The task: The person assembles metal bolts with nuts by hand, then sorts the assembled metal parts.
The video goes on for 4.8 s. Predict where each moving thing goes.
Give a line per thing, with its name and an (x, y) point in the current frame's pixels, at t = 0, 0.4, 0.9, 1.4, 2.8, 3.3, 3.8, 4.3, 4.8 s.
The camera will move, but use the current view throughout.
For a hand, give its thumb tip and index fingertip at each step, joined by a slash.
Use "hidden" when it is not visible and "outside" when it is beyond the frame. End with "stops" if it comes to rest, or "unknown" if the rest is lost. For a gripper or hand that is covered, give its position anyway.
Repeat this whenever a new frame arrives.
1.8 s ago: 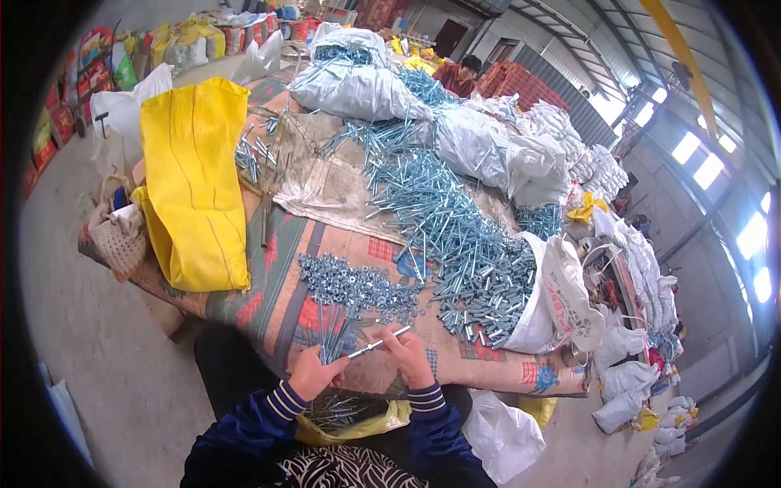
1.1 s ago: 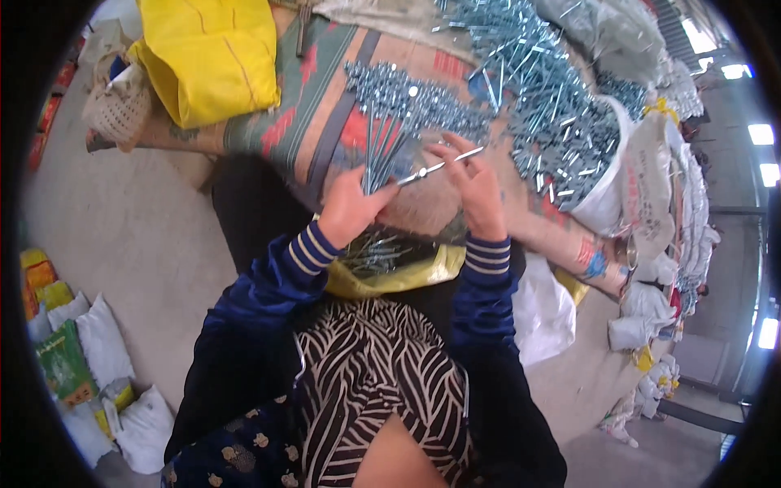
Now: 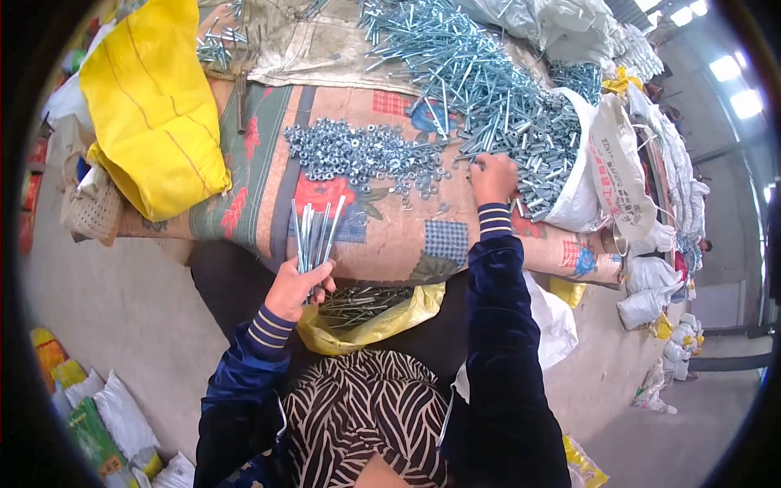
bunch of long metal bolts: (312, 239) (346, 231) (337, 226) (323, 224) (321, 231) (304, 215) (318, 231) (323, 233) (326, 226)
long metal bolt: hidden (382, 229) (383, 233) (388, 227) (372, 229) (353, 202) (369, 231) (378, 239) (382, 230)
short metal sleeve: hidden (428, 183) (410, 206) (365, 245) (353, 254) (340, 230) (350, 253) (356, 259) (359, 248)
left hand: (329, 265)/(331, 266) (361, 266)/(363, 267) (357, 264)/(358, 264) (348, 250)/(356, 245) (343, 265)/(346, 258) (331, 244)/(334, 236) (338, 266)/(340, 259) (344, 269)/(345, 264) (352, 262)/(349, 252)
right hand: (483, 161)/(491, 154) (441, 174)/(431, 172) (421, 199)/(411, 199) (382, 231)/(386, 232) (407, 196)/(403, 186) (380, 175)/(381, 165) (399, 206)/(396, 196) (405, 220)/(404, 203) (376, 231)/(372, 229)

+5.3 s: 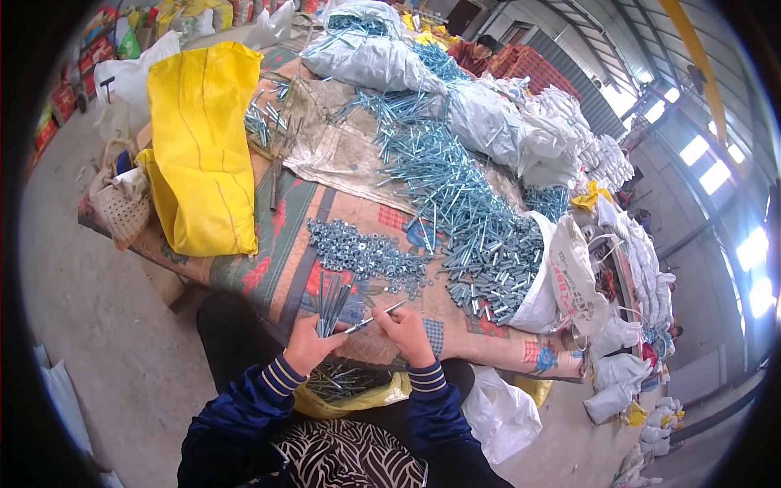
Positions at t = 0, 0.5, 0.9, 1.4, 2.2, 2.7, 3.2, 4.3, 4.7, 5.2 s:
bunch of long metal bolts: (330, 307) (328, 307) (331, 301) (333, 313) (313, 314) (336, 313) (335, 315) (319, 310) (314, 307) (326, 312)
long metal bolt: hidden hidden hidden hidden (341, 314) (370, 319) (368, 323) (347, 313) (342, 310) (357, 321)
short metal sleeve: hidden hidden hidden hidden (457, 280) (409, 296) (408, 299) (331, 341) (330, 334) (335, 346)
right hand: (377, 310)/(370, 313) (371, 323)/(372, 311) (377, 321)/(371, 308) (377, 321)/(377, 321) (451, 287)/(460, 278) (413, 299)/(408, 287) (413, 299)/(408, 287) (412, 294)/(417, 288) (401, 284)/(403, 283) (396, 293)/(397, 291)

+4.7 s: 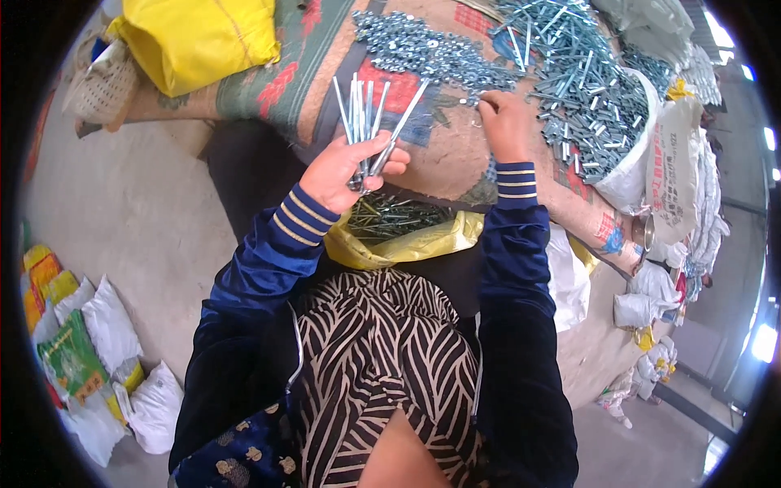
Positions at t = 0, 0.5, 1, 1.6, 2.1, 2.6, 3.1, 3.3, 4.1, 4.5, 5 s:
bunch of long metal bolts: (360, 122) (376, 128) (376, 122) (334, 112) (351, 114) (365, 117) (359, 117) (362, 116) (385, 128) stops
long metal bolt: (400, 126) (420, 142) (421, 142) (383, 118) (400, 123) (415, 137) (419, 143) (421, 143) (457, 132) (456, 130) (445, 133)
short metal sleeve: (381, 160) (387, 176) (387, 175) (355, 156) (367, 160) (375, 169) (379, 165) (384, 165) (423, 153) (419, 148) (409, 152)
left hand: (384, 135)/(394, 141) (397, 154)/(401, 156) (399, 154)/(401, 155) (366, 134)/(368, 135) (379, 140)/(380, 143) (391, 150)/(390, 151) (390, 141)/(390, 143) (395, 144)/(392, 143) (410, 160)/(410, 166) (409, 161)/(404, 154) (404, 163)/(401, 155)
right hand: (480, 101)/(483, 100) (476, 110)/(477, 108) (468, 110)/(472, 101) (439, 85)/(443, 83) (458, 102)/(460, 97) (463, 106)/(459, 97) (461, 119)/(459, 114) (476, 117)/(464, 114) (451, 135)/(437, 129) (460, 121)/(452, 111) (444, 136)/(444, 134)

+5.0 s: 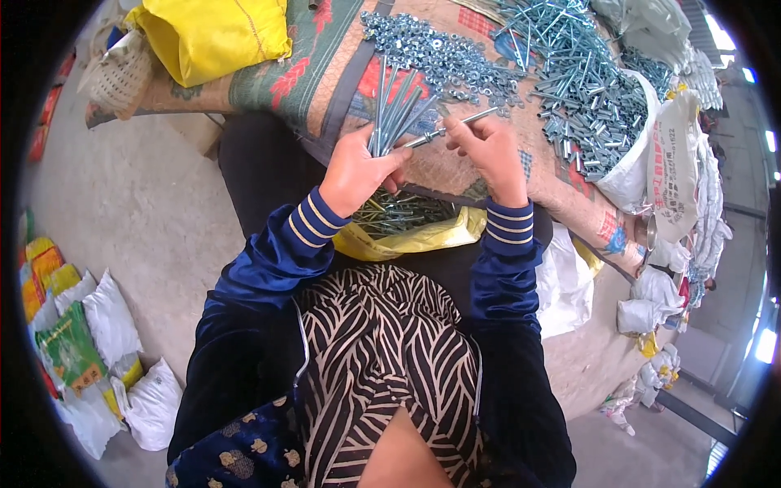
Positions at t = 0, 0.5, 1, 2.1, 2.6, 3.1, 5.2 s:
bunch of long metal bolts: (393, 115) (392, 111) (392, 112) (382, 128) (400, 132) (379, 115) (387, 101)
long metal bolt: hidden hidden hidden (399, 154) (417, 166) (409, 142) (418, 127)
short metal sleeve: hidden hidden hidden hidden (439, 154) (386, 166) (396, 149)
left hand: (411, 153)/(408, 146) (413, 154)/(408, 148) (412, 154)/(405, 150) (396, 149)/(399, 161) (414, 157)/(414, 167) (406, 140)/(406, 153) (412, 130)/(413, 135)
right hand: (449, 130)/(449, 129) (458, 118)/(453, 113) (454, 119)/(449, 112) (560, 152)/(566, 145) (457, 152)/(445, 142) (511, 114)/(520, 108) (459, 98)/(465, 95)

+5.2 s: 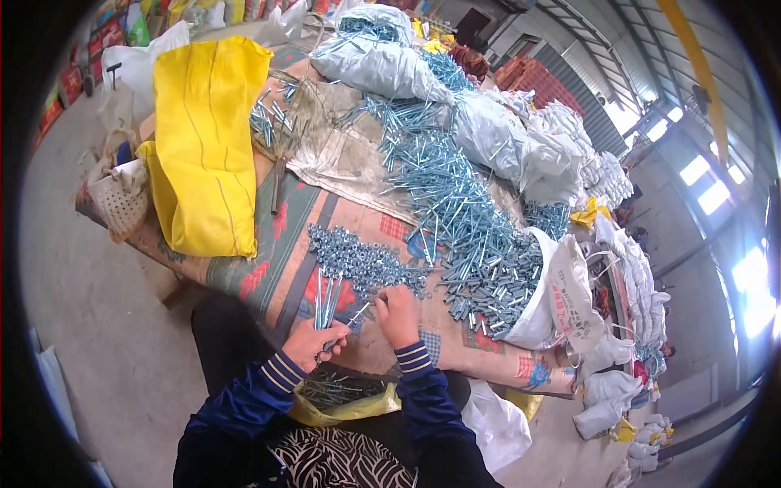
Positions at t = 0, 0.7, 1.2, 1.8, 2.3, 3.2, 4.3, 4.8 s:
bunch of long metal bolts: (325, 305) (334, 308) (337, 321) (338, 318) (336, 319) (336, 318) (337, 320) (332, 314)
long metal bolt: (348, 326) (360, 336) (388, 328) (386, 332) (381, 328) (379, 328) (380, 330) (387, 334)
short metal sleeve: (332, 343) (341, 350) (364, 343) (357, 340) (356, 338) (356, 337) (354, 341) (360, 344)
left hand: (344, 329)/(344, 332) (350, 335)/(351, 341) (351, 349)/(353, 350) (351, 346)/(349, 342) (348, 345)/(346, 340) (347, 346)/(347, 343) (347, 349)/(347, 346) (341, 338)/(339, 346)
right hand: (379, 299)/(383, 295) (361, 335)/(365, 328) (391, 321)/(390, 319) (374, 329)/(372, 322) (389, 316)/(383, 315) (381, 324)/(376, 320) (378, 328)/(378, 313) (374, 334)/(374, 335)

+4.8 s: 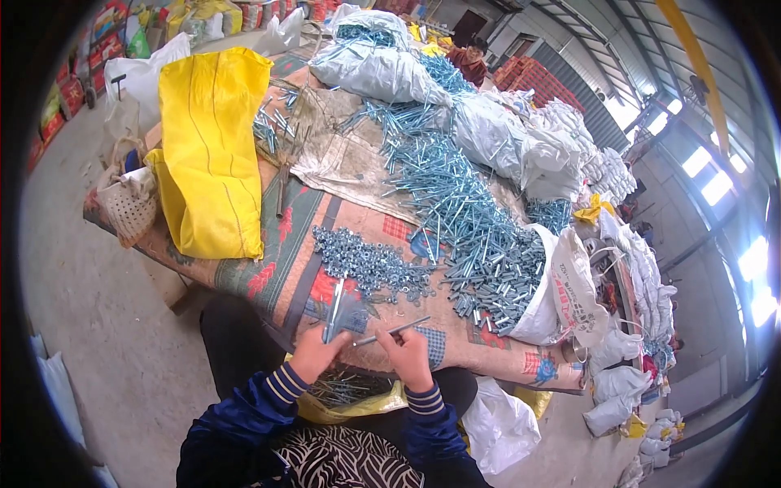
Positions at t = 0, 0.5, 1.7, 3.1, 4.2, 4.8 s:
bunch of long metal bolts: (337, 312) (353, 312) (331, 313) (349, 321) (337, 307) (318, 308)
long metal bolt: hidden hidden (346, 323) (382, 325) (365, 333) (348, 318)
short metal sleeve: hidden hidden (451, 280) (401, 311) (342, 346) (322, 344)
left hand: (346, 335)/(345, 343) (358, 365)/(368, 339) (345, 335)/(353, 334) (360, 348)/(367, 349) (350, 325)/(358, 332) (336, 329)/(337, 333)
right hand: (379, 330)/(379, 331) (336, 357)/(341, 331) (446, 278)/(455, 278) (410, 307)/(408, 303) (368, 331)/(368, 329) (415, 299)/(417, 294)

